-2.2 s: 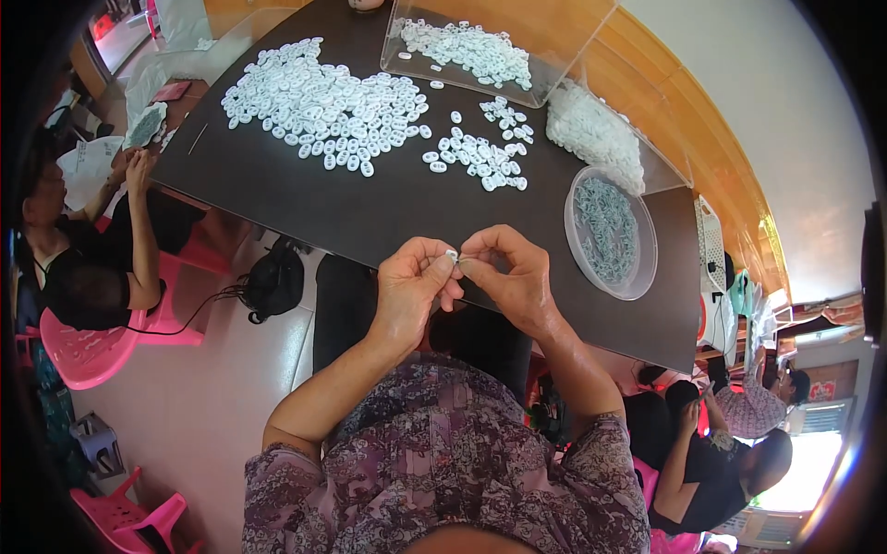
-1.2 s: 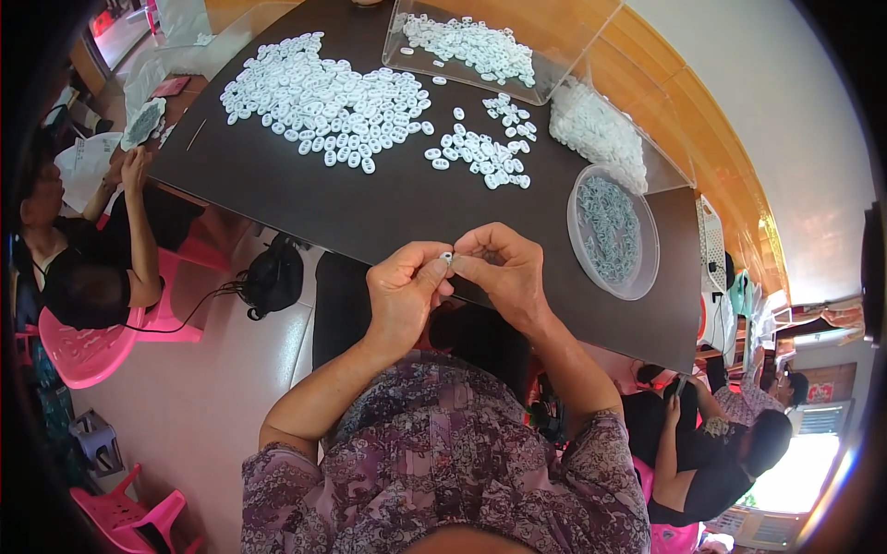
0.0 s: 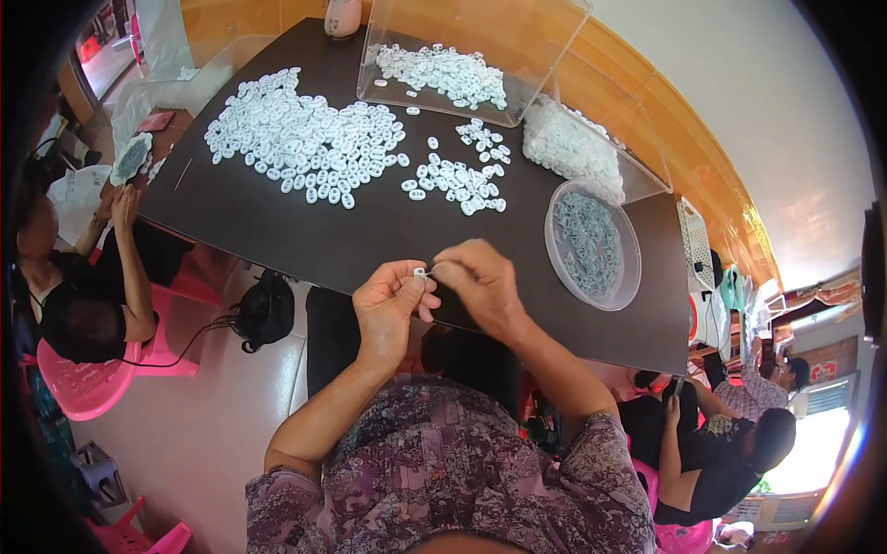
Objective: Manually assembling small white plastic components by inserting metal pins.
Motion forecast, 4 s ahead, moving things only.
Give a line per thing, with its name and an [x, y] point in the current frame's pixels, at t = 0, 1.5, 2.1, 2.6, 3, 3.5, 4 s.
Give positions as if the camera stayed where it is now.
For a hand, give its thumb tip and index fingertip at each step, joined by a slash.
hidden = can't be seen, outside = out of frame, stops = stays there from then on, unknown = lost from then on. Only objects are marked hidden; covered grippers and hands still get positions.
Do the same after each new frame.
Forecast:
small white plastic insert: [419, 273] hidden [414, 250] [417, 255] [410, 250] [406, 255] [417, 257]
metal pin: [430, 273] hidden [424, 248] [428, 255] [420, 249] [415, 256] [427, 258]
white oval plastic shell: hidden [463, 224] [437, 256] [442, 268] [438, 262] [481, 222] hidden
right hand: [446, 266]/[449, 265] [476, 228]/[469, 235] [444, 264]/[445, 259] [446, 261]/[443, 255] [449, 256]/[445, 253] [497, 220]/[494, 212] [612, 134]/[616, 126]

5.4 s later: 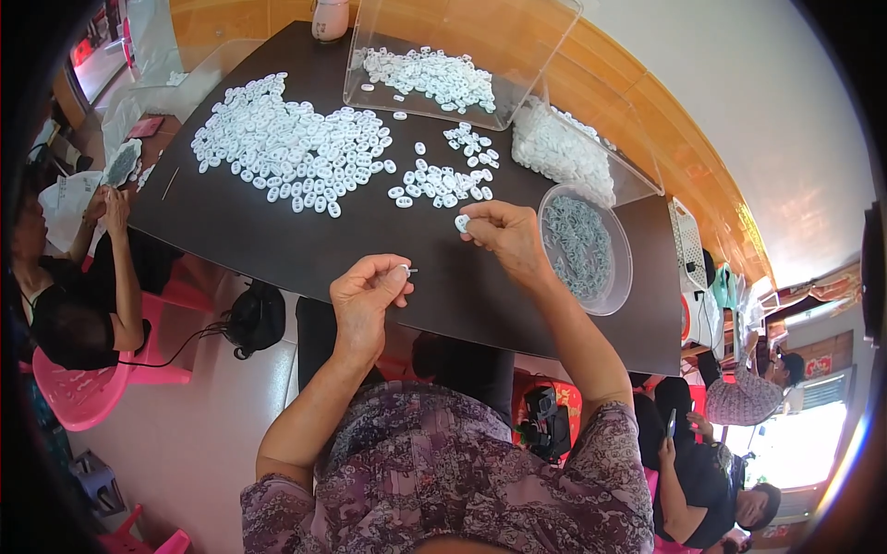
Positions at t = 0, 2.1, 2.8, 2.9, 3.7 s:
white oval plastic shell: [463, 223] [486, 220] hidden hidden hidden
right hand: [467, 224]/[460, 216] [490, 213]/[485, 215] [477, 232]/[474, 223] [477, 232]/[473, 224] [483, 225]/[486, 222]

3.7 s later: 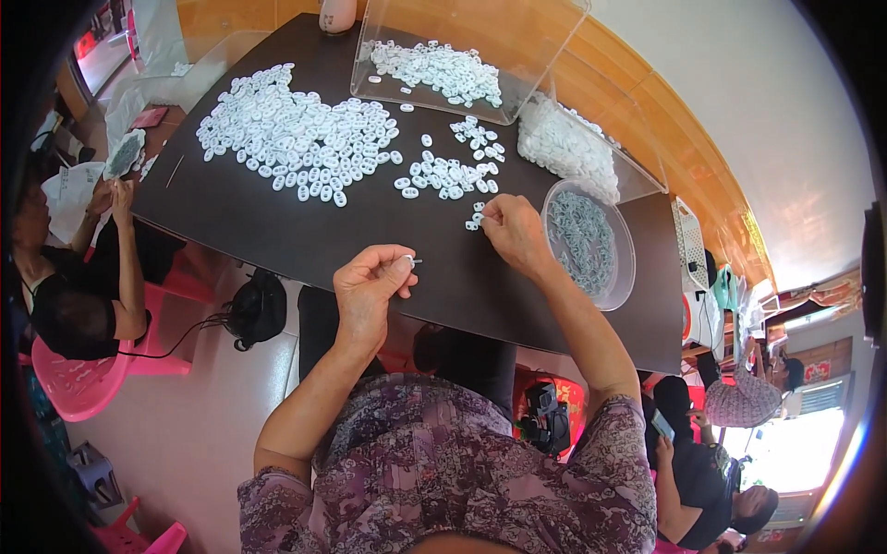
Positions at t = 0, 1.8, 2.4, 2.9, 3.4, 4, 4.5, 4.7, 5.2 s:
small white plastic insert: [409, 259] [408, 259] [411, 269] [410, 270] [415, 277] stops
white oval plastic shell: hidden [433, 246] [425, 256] [419, 260] [417, 265] [414, 266] [416, 268] [417, 272] [416, 275]
small white plastic insert: [471, 226] [430, 236] stops
left hand: [407, 258]/[411, 254] [406, 257]/[409, 247] [406, 264]/[407, 259] [408, 269]/[407, 264] [409, 268]/[411, 254] [407, 273]/[412, 252] [406, 276]/[411, 253] stops
right hand: [488, 217]/[491, 215] [445, 243]/[436, 249] [437, 251]/[433, 262] [432, 258]/[428, 266] [429, 260]/[430, 269] [424, 273]/[421, 258] [422, 286]/[421, 261] [423, 289]/[420, 263] [420, 292]/[419, 269]

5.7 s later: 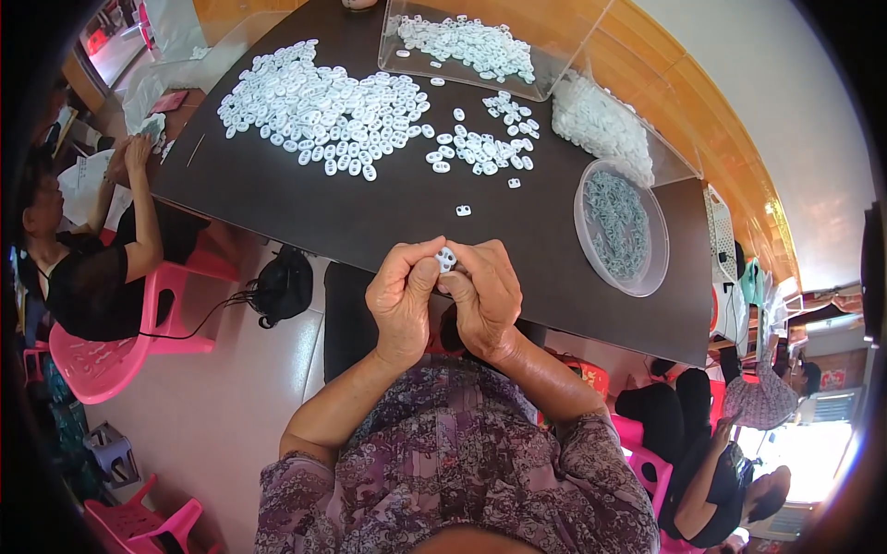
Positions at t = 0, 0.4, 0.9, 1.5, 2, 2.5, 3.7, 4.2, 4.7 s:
white oval plastic shell: [446, 256] [446, 260] [440, 264] [443, 272] [453, 261] [523, 206] hidden hidden hidden
small white plastic insert: [463, 211] [463, 211] [463, 211] [463, 211] [463, 211] [467, 210] [483, 246] [473, 251] [476, 255]
left hand: [434, 262]/[442, 244] [432, 264]/[439, 253] [426, 268]/[433, 253] [431, 277]/[438, 259] [440, 262]/[443, 252] [453, 222]/[460, 203] [478, 242]/[476, 230] [470, 250]/[472, 248] [470, 252]/[471, 252]
right hand: [448, 269]/[450, 244] [450, 272]/[451, 250] [435, 281]/[445, 252] [437, 281]/[447, 265] [448, 265]/[455, 250] [529, 213]/[533, 207] [497, 246]/[493, 248] [522, 253]/[523, 249] [590, 225]/[591, 224]

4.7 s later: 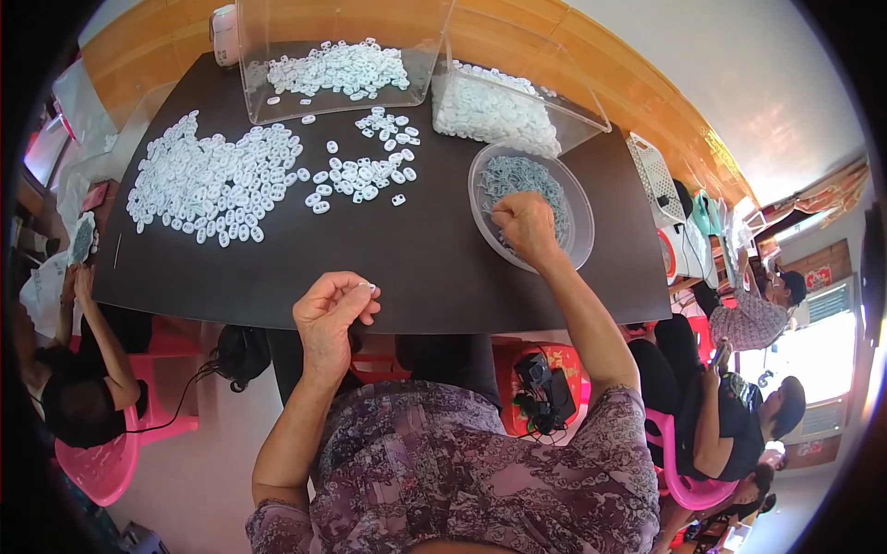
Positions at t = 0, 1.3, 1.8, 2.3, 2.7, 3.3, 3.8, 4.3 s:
small white plastic insert: [369, 287] [361, 294] [352, 300] [352, 302] [349, 302] [347, 300] [340, 280] [341, 280]
metal pin: hidden [379, 284] [368, 295] [364, 297] [360, 295] [357, 293] [355, 274] [355, 274]
left hand: [363, 286]/[365, 285] [361, 291]/[366, 283] [357, 296]/[362, 290] [358, 301]/[362, 300] [355, 301]/[358, 297] [351, 298]/[355, 292] [341, 279]/[348, 270] unknown
right hand: [498, 214]/[500, 213] [391, 286]/[389, 270] [378, 296]/[376, 279] [374, 301]/[372, 287] [366, 298]/[363, 285] [359, 293]/[358, 282] [393, 188]/[387, 175] [387, 190]/[385, 185]

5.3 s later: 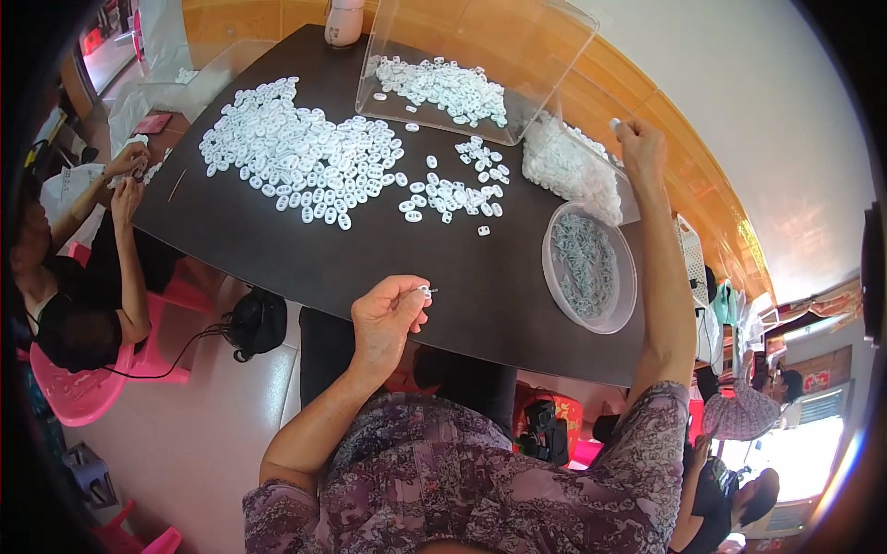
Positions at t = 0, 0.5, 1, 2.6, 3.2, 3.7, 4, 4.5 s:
right hand: [614, 126]/[620, 133] [461, 205]/[459, 200] [444, 208]/[443, 200] [444, 280]/[435, 265] [437, 286]/[426, 279] [443, 282]/[433, 271] [439, 286]/[431, 277] [435, 289]/[428, 279]

